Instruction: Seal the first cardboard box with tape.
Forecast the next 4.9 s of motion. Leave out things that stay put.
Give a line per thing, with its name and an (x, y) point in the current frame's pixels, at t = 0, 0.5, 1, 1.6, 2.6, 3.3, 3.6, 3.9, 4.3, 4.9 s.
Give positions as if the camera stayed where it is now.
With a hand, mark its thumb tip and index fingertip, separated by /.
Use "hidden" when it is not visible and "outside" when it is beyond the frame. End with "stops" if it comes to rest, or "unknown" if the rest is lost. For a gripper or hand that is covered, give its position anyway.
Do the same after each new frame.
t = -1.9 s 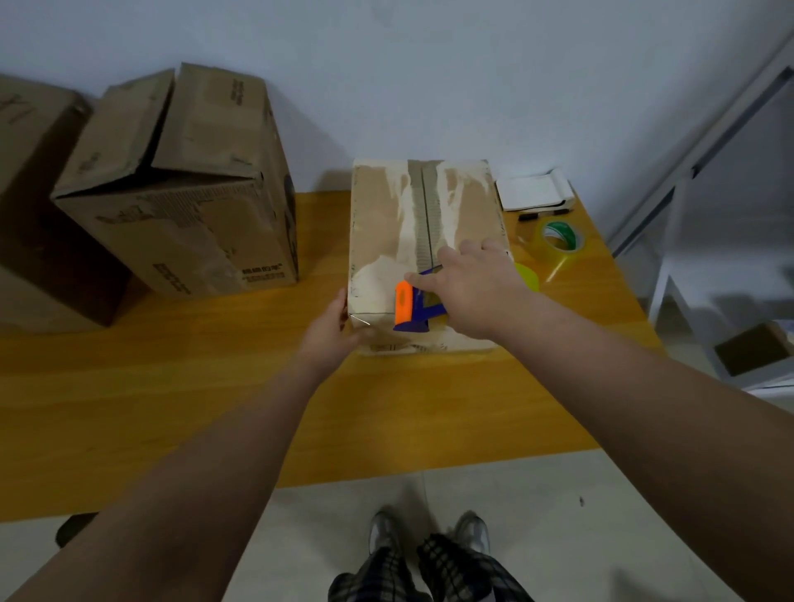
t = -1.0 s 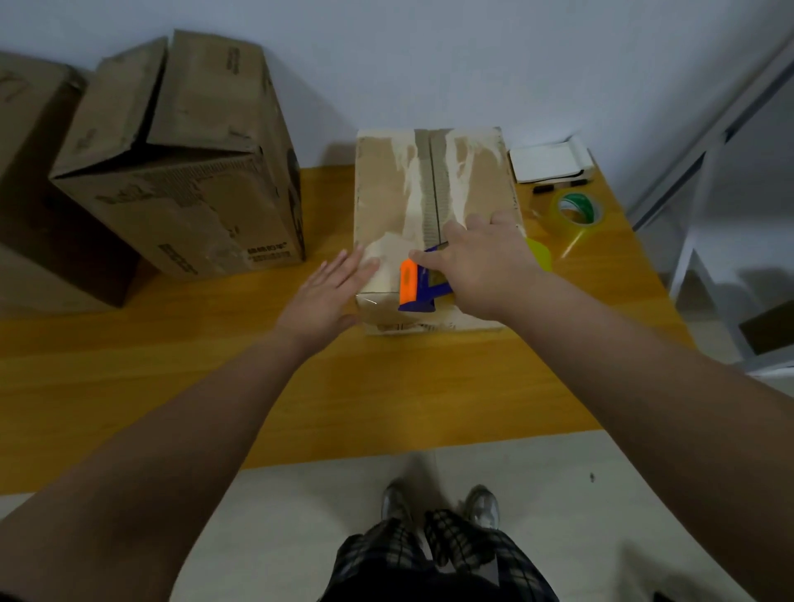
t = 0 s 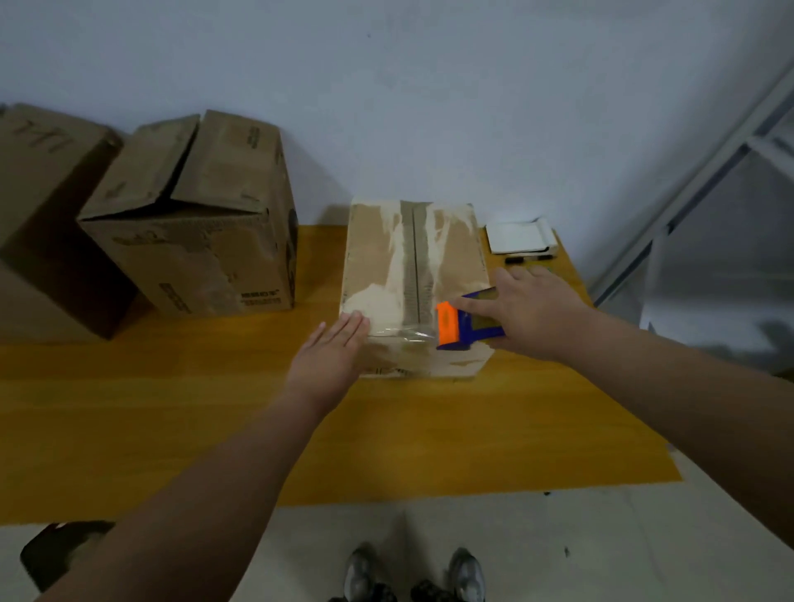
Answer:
blue and orange tape dispenser with tape roll: (496, 318) (496, 320) (495, 315) (533, 316) (583, 340) (539, 356) (561, 377) (530, 383) (517, 390) (521, 385)
left hand: (362, 356)/(366, 308) (415, 372)/(410, 317) (393, 357)/(408, 309) (446, 354)/(433, 302) (458, 347)/(463, 307) (450, 341)/(475, 303) (457, 340)/(476, 303) (460, 350)/(473, 306) (461, 353)/(474, 305) (430, 341)/(451, 301)
right hand: (476, 338)/(445, 287) (472, 323)/(440, 291) (470, 332)/(445, 279) (505, 325)/(481, 285) (560, 355)/(546, 304) (514, 355)/(503, 325) (538, 375)/(546, 370) (528, 360)/(542, 353) (525, 367)/(529, 381) (486, 349)/(484, 326)

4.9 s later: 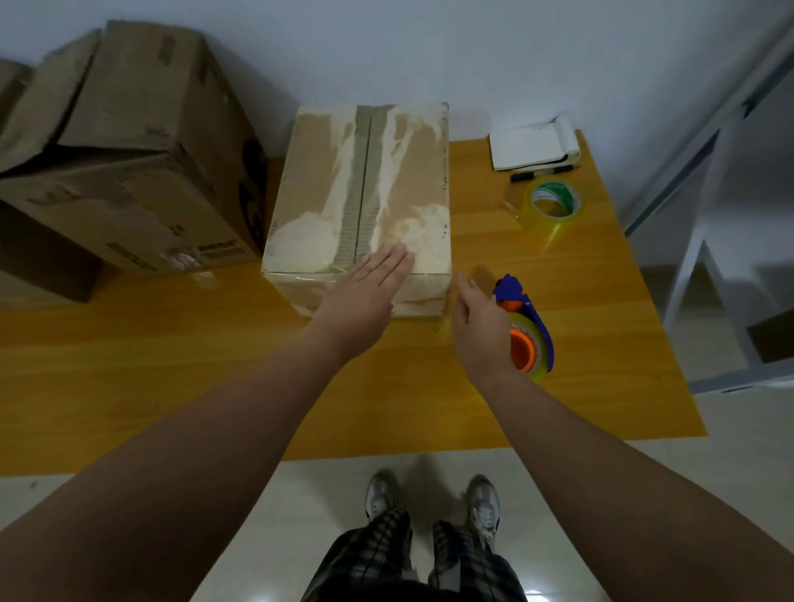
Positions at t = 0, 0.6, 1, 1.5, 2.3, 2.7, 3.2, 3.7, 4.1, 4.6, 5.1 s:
left hand: (389, 291)/(409, 241) (381, 292)/(408, 241) (383, 289)/(409, 238) (388, 291)/(410, 240) (295, 260)/(307, 233) (298, 287)/(307, 236) (360, 261)/(366, 217) (397, 286)/(401, 230) (446, 270)/(438, 218) (457, 251)/(448, 206) (354, 274)/(349, 225)
right hand: (460, 295)/(461, 267) (458, 335)/(448, 281) (434, 284)/(451, 284) (430, 281)/(425, 226) (302, 246)/(319, 210) (316, 286)/(327, 234) (397, 236)/(403, 202) (432, 285)/(421, 223) (450, 263)/(444, 222) (452, 230)/(461, 209) (448, 227)/(457, 214)

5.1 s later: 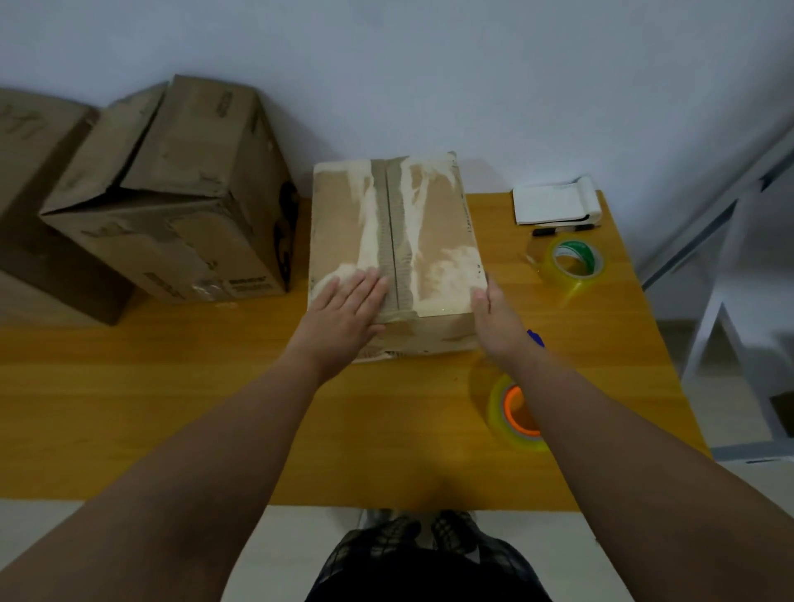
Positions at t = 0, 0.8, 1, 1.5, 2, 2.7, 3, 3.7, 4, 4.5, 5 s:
small cardboard box with torn pale patches: (395, 247) (391, 263) (393, 264) (377, 266) (362, 268) (401, 252) stops
blue and orange tape dispenser with tape roll: (524, 397) (524, 397) (524, 397) (524, 397) (524, 397) (550, 364) (503, 350) (432, 362) (413, 377) (372, 385) (387, 320)
left hand: (383, 323)/(381, 276) (397, 337)/(421, 301) (342, 296)/(344, 260) (316, 367)/(348, 311) (420, 352)/(433, 301) (480, 298)/(482, 329) (491, 282)/(485, 336) (383, 351)/(383, 354) (356, 360)/(354, 357) (313, 357)/(312, 358) (279, 306)/(263, 334)
right hand: (476, 284)/(484, 269) (448, 318)/(493, 301) (483, 304)/(502, 282) (389, 283)/(455, 272) (524, 336)/(541, 305) (552, 375)/(572, 335) (506, 363)/(509, 302) (446, 376)/(447, 312) (421, 395)/(416, 329) (380, 405)/(358, 323) (380, 333)/(348, 273)

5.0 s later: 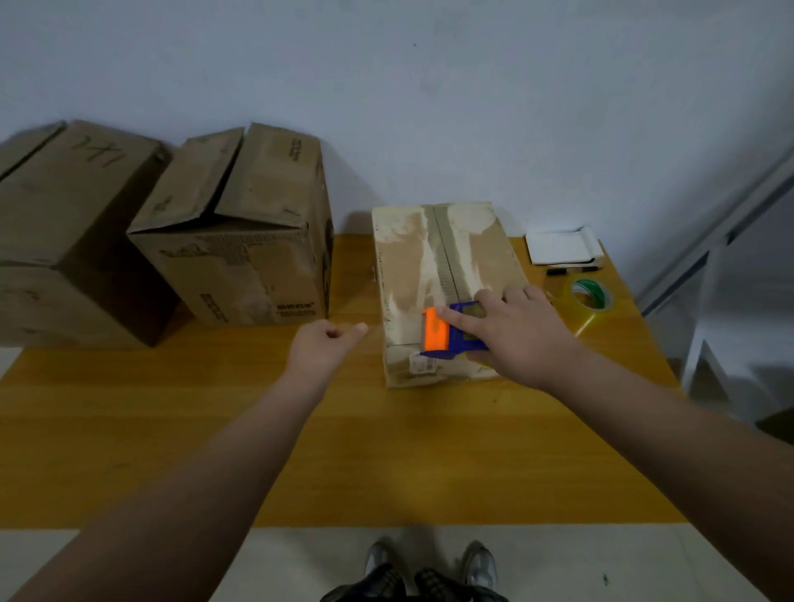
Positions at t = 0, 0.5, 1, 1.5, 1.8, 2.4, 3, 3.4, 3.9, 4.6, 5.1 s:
blue and orange tape dispenser with tape roll: (479, 333) (465, 327) (464, 320) (467, 324) (467, 325) (475, 330) (482, 319) (479, 314) (478, 311) (540, 307) (531, 306)
left hand: (362, 323)/(345, 348) (351, 337)/(340, 355) (352, 334)/(342, 349) (376, 351)/(359, 364) (384, 360)/(383, 381) (342, 344)/(366, 345) (395, 351)/(407, 303) (402, 346)/(410, 292) (398, 346)/(406, 304) (394, 346)/(404, 304) (443, 346)/(439, 300)
right hand: (459, 347)/(435, 294) (447, 341)/(415, 297) (449, 334)/(413, 294) (451, 338)/(416, 303) (451, 339)/(417, 303) (451, 342)/(422, 305) (451, 331)/(421, 295) (452, 328)/(425, 294) (449, 329)/(423, 294) (500, 323)/(467, 289) (490, 324)/(465, 291)

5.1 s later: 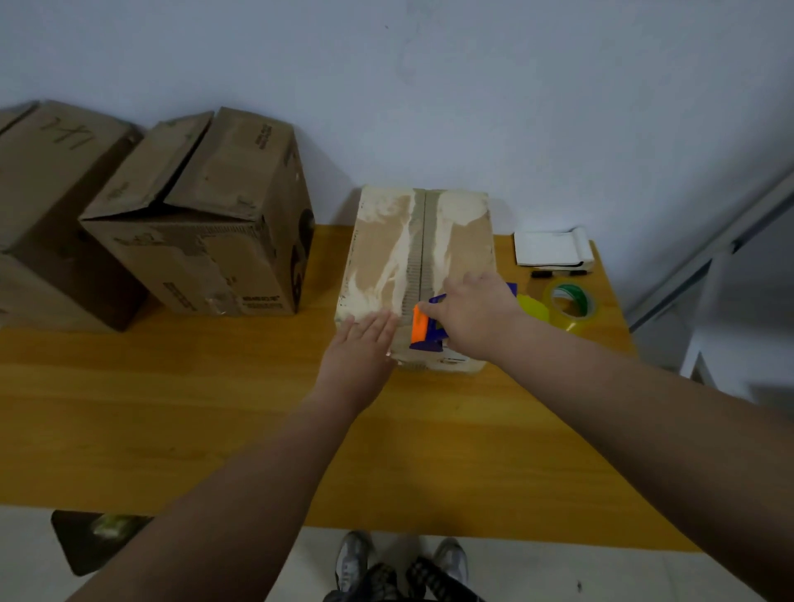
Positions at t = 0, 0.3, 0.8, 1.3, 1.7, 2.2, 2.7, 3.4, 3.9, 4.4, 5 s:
blue and orange tape dispenser with tape roll: (471, 318) (525, 309) (521, 317) (513, 318) (517, 315) (551, 324) (531, 332) (587, 343) (565, 354) (544, 395) (521, 390)
left hand: (395, 350)/(394, 303) (393, 337)/(394, 296) (452, 358)/(452, 309) (420, 351)/(419, 298) (432, 350)/(437, 300) (478, 361)/(471, 307) (455, 355)/(452, 301) (460, 347)/(473, 297) (462, 337)/(472, 296) (465, 332)/(464, 310) (472, 338)/(465, 310)
right hand: (441, 331)/(420, 294) (488, 326)/(463, 284) (489, 329)/(469, 300) (478, 334)/(461, 296) (483, 337)/(462, 284) (516, 337)/(493, 296) (498, 348)/(484, 294) (556, 356)/(537, 304) (532, 360)/(519, 318) (523, 367)/(532, 341) (519, 337)/(522, 339)

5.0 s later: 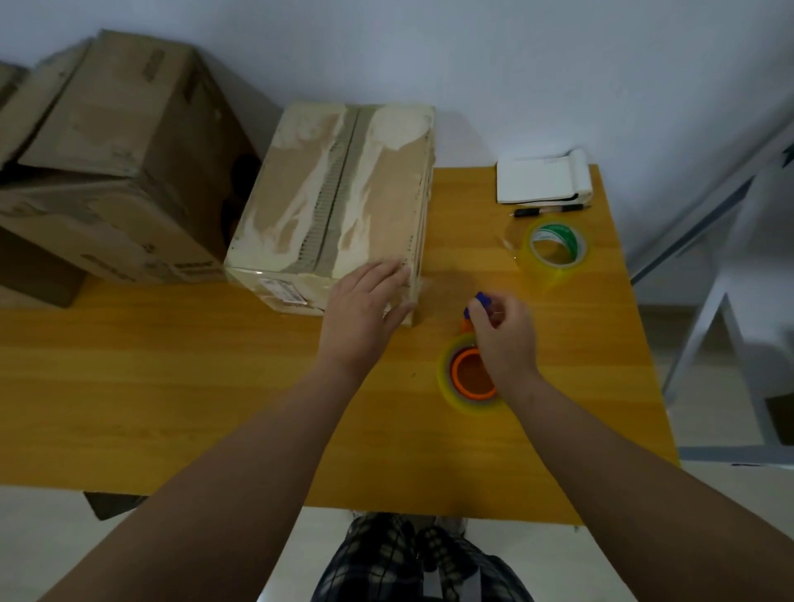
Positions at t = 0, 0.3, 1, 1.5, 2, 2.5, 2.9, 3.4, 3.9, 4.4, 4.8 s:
left hand: (410, 303)/(403, 269) (411, 298)/(405, 265) (374, 309)/(399, 260) (369, 307)/(386, 251) (345, 304)/(365, 256) (344, 305)/(367, 256) (325, 303)/(341, 251) (256, 264)/(264, 226) (287, 281)/(294, 228) (381, 255)/(387, 213) (380, 284)/(381, 221)
right hand: (473, 297)/(482, 297) (441, 295)/(452, 290) (426, 305)/(451, 301) (431, 312)/(433, 295) (404, 314)/(403, 295) (372, 287)/(395, 289) (402, 287)/(381, 232) (278, 272)/(293, 222) (314, 281)/(326, 224) (400, 246)/(402, 215) (414, 294)/(409, 233)

